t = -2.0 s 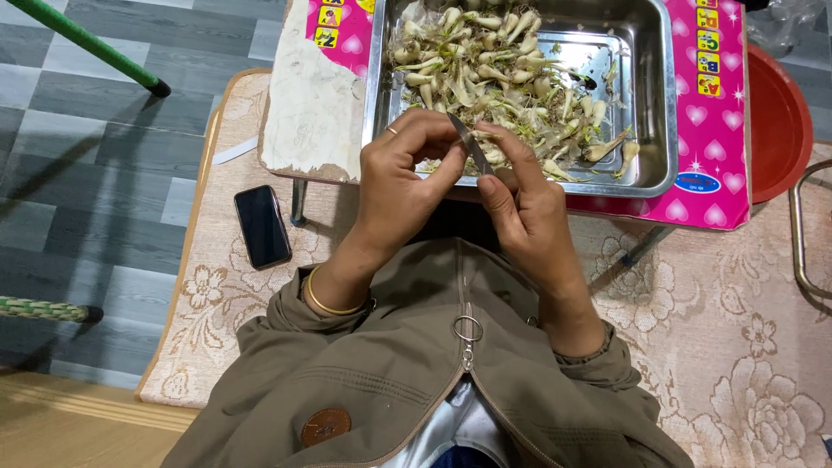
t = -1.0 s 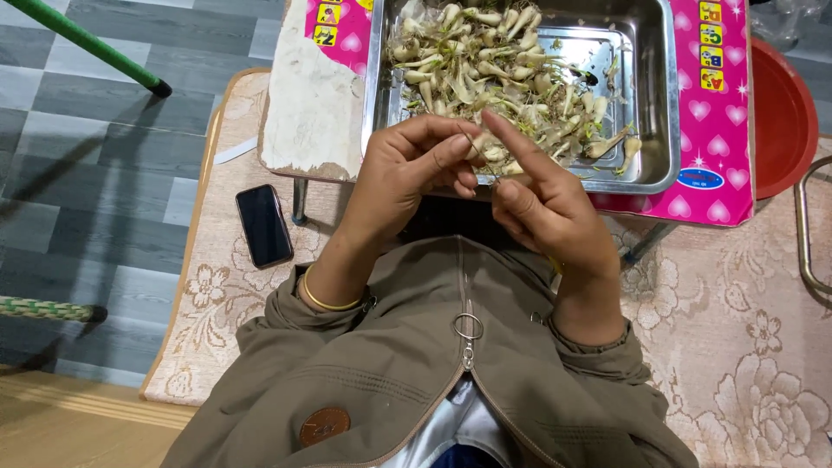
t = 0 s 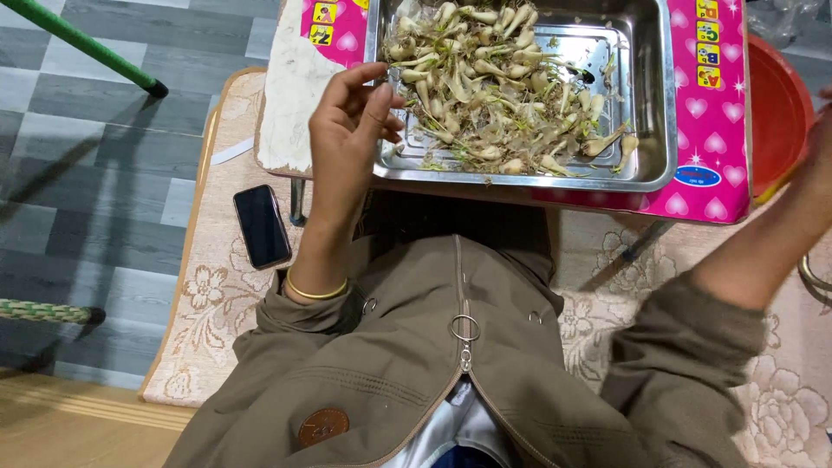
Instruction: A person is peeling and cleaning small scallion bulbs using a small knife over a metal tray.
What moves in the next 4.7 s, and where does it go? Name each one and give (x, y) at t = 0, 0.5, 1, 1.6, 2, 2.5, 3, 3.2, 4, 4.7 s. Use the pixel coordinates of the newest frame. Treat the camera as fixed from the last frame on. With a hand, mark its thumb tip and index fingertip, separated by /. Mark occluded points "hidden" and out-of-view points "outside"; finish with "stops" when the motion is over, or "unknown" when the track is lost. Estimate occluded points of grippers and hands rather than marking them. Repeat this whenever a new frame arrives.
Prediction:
small knife with yellow handle: (813, 153) (717, 143) (565, 161) (522, 129) (522, 132) (484, 164) (480, 151) (479, 158) (514, 153) (539, 137)
small white scallion bulb: hidden hidden (445, 128) (473, 112) (483, 112) (455, 102) (457, 97) (455, 94) (445, 102) (442, 100)
left hand: (392, 92)/(391, 73) (450, 140)/(455, 128) (450, 129)/(447, 124) (469, 114)/(471, 100) (485, 121)/(485, 91) (454, 110)/(453, 90) (457, 103)/(452, 83) (455, 104)/(446, 72) (448, 112)/(441, 97) (438, 107)/(444, 78)
right hand: (817, 84)/(793, 98) (701, 110)/(683, 101) (541, 141)/(529, 124) (486, 107)/(486, 99) (489, 115)/(485, 95) (475, 147)/(466, 88) (479, 133)/(470, 84) (478, 141)/(472, 93) (522, 109)/(527, 64) (532, 106)/(536, 67)

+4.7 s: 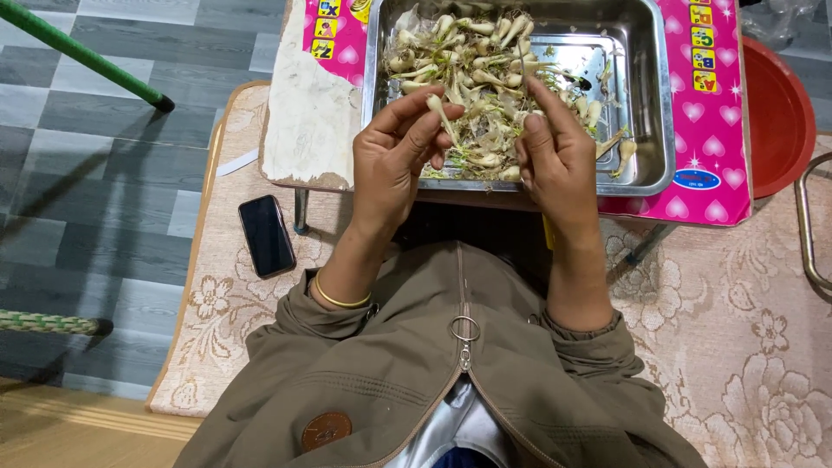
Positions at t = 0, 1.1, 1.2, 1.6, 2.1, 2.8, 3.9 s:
small knife with yellow handle: (536, 146) (485, 172) (483, 183) (501, 181) (540, 140) (504, 184) (538, 166)
small white scallion bulb: (439, 112) (453, 124) (449, 126) (453, 134) (468, 142) (460, 143) (467, 137)
left hand: (436, 119)/(440, 91) (450, 136)/(446, 109) (449, 137)/(442, 110) (448, 139)/(447, 114) (464, 153)/(477, 135) (453, 147)/(454, 130) (461, 145)/(467, 131)
right hand: (528, 116)/(531, 78) (491, 164)/(472, 117) (486, 169)/(469, 117) (493, 169)/(472, 131) (528, 127)/(527, 82) (495, 180)/(473, 129) (521, 130)/(533, 77)

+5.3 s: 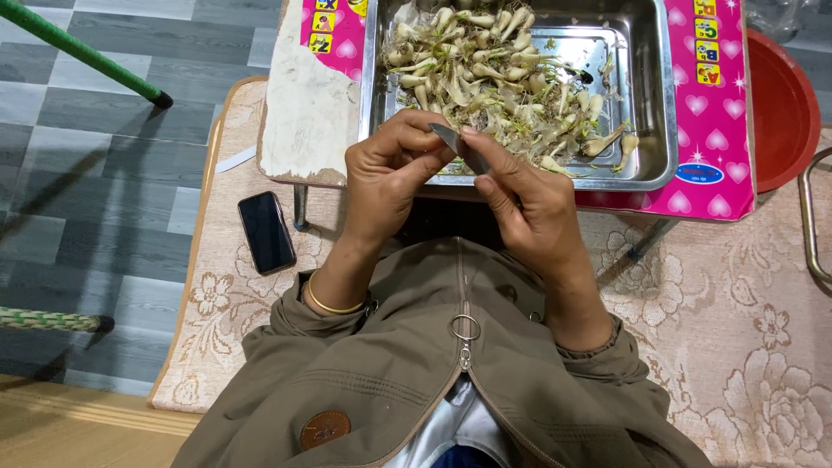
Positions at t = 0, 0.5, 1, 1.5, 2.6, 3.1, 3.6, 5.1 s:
small knife with yellow handle: (502, 187) (536, 156) (501, 187) (500, 185) (530, 159) (560, 142) (551, 138) (557, 171)
small white scallion bulb: (455, 138) (459, 137) (457, 140) (456, 140) (481, 153) (500, 129) (474, 132) (463, 146)
left hand: (457, 147)/(447, 140) (464, 147)/(456, 131) (463, 151)/(452, 139) (462, 147)/(451, 138) (481, 158)/(477, 147) (496, 127)/(504, 125) (467, 123)/(478, 116) (449, 133)/(474, 132)
right hand: (480, 173)/(467, 129) (527, 137)/(519, 120) (484, 178)/(467, 128) (486, 176)/(467, 127) (498, 138)/(495, 137) (549, 103)/(547, 100) (530, 117)/(531, 137) (546, 151)/(530, 98)

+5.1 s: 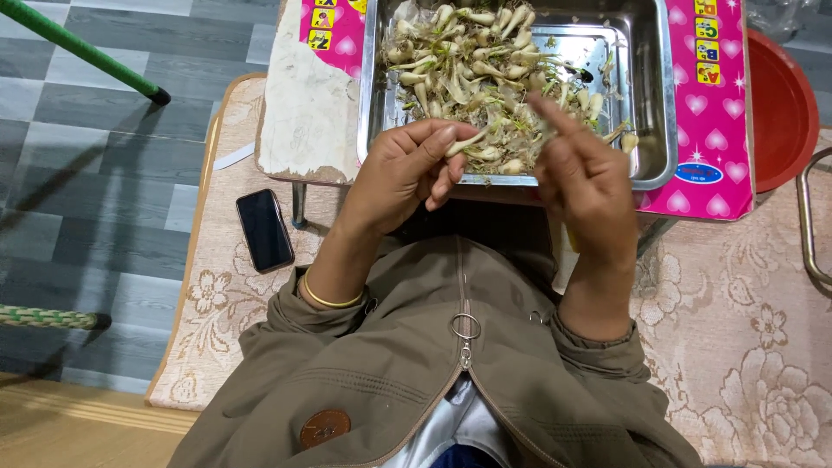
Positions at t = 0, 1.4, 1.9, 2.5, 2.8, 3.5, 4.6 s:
small knife with yellow handle: (559, 169) (500, 159) (549, 132) (626, 134) (797, 140) (583, 132) (586, 112)
small white scallion bulb: (464, 143) (471, 134) (558, 109) (598, 100) (786, 88) hidden hidden
left hand: (451, 130)/(476, 130) (471, 138)/(473, 139) (459, 124)/(480, 104) (464, 138)/(466, 107) (445, 117)/(421, 133) (481, 157)/(476, 146) (473, 165)/(468, 162)
right hand: (547, 148)/(532, 95) (493, 145)/(489, 106) (539, 103)/(534, 122) (611, 88)/(601, 99) (816, 57)/(815, 63) (542, 122)/(558, 87) (547, 122)/(540, 101)

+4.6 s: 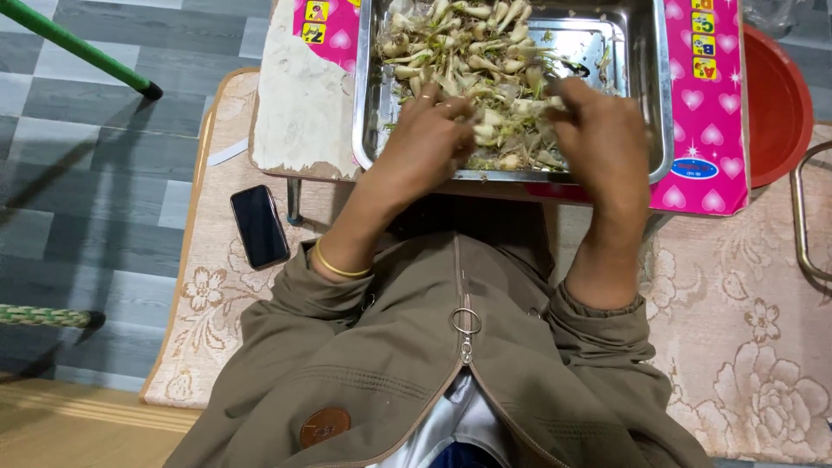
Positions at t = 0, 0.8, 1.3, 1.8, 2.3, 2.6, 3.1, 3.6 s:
small knife with yellow handle: (585, 110) (579, 123) (543, 122) (546, 129) (555, 133) (612, 134) (501, 155) (502, 144)
small white scallion bulb: (482, 131) (481, 131) (495, 96) (494, 111) (480, 111) (470, 100) (470, 110) (465, 114)
small white scallion bulb: (494, 118) (494, 117) (508, 98) (508, 108) (493, 117) (493, 117) (493, 117) hidden
left hand: (472, 163)/(466, 159) (459, 132)/(470, 128) (490, 116)/(490, 98) (496, 134)/(505, 85) (480, 119)/(495, 106) (461, 116)/(474, 96) (462, 117)/(476, 118) (459, 118)/(471, 102)
right hand: (546, 120)/(539, 98) (531, 119)/(527, 113) (488, 108)/(496, 129) (496, 118)/(501, 132) (535, 129)/(539, 145) (577, 137)/(585, 124) (484, 140)/(491, 75) (497, 141)/(478, 102)

